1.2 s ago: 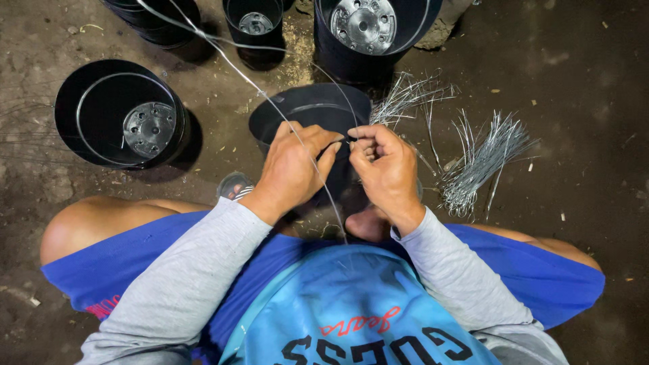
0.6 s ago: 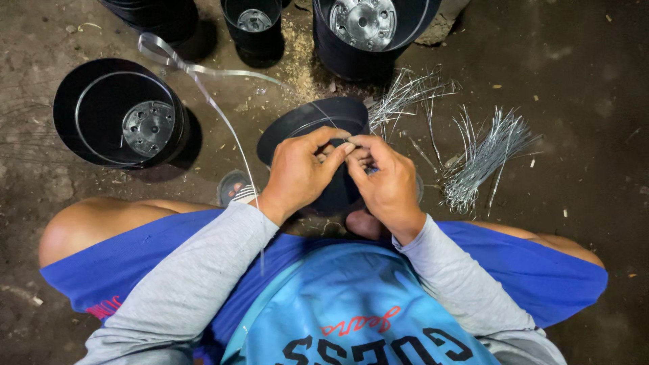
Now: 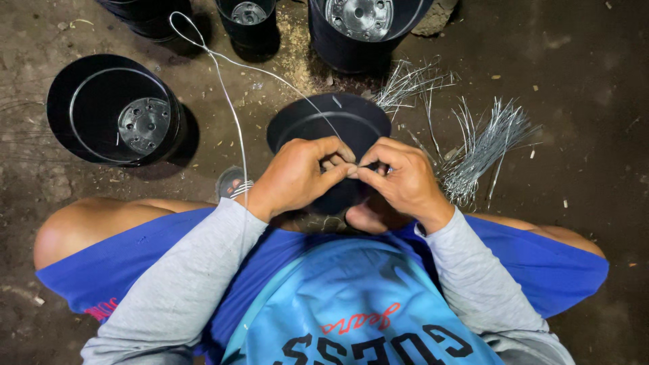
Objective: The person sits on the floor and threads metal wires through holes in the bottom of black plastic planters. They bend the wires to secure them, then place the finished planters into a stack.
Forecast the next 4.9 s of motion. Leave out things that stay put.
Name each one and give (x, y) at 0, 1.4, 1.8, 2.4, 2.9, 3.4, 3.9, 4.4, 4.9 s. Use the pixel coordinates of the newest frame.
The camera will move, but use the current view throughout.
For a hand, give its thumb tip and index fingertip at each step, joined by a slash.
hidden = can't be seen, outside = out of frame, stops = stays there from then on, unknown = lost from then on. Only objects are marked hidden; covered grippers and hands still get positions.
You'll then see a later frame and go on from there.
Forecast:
black plastic planter: (329, 147) (334, 175) (331, 180) (335, 180) (343, 177) (371, 170) (351, 165) (312, 148) (326, 184)
looped metal wire hanger: (215, 59) (247, 79) (265, 81) (267, 78) (296, 79) (369, 55) (417, 143) (433, 98) (368, 77)
left hand: (350, 169)/(347, 161) (353, 169)/(355, 174) (354, 178)/(354, 177) (358, 183)/(360, 179) (343, 165)/(351, 167) (327, 165)/(342, 145) (320, 192)/(327, 179) (313, 175)/(315, 160) (322, 170)/(328, 157)
right hand: (355, 174)/(365, 166) (368, 186)/(367, 184) (356, 195)/(365, 197) (362, 212)/(358, 196) (378, 196)/(376, 190) (424, 172)/(423, 170) (441, 150)/(430, 131) (455, 143)/(452, 125) (375, 176)/(370, 169)

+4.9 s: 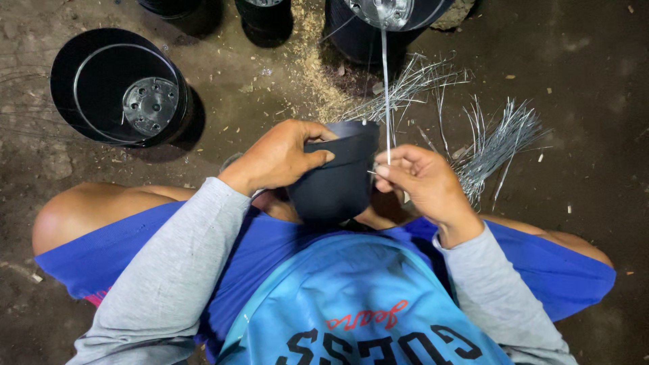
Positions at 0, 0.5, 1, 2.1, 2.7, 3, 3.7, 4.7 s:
black plastic planter: (335, 174) (346, 163) (342, 154) (319, 149) (322, 154) (328, 157) (327, 161) (347, 136)
looped metal wire hanger: (385, 66) (373, 56) (353, 54) (313, 59) (299, 57) (313, 54) (281, 54) (364, 33)
left hand: (332, 160)/(338, 147) (337, 157)/(343, 149) (340, 158)/(347, 145) (340, 155)/(342, 139) (339, 150)/(340, 136) (337, 147)/(341, 134) (345, 137)/(343, 142) (356, 166)/(361, 159)
right hand: (385, 169)/(380, 161) (365, 142)/(367, 123) (355, 147)/(359, 127) (347, 147)/(351, 128) (345, 149)/(346, 128) (350, 145)/(353, 142) (345, 151)/(349, 146) (361, 173)/(369, 166)

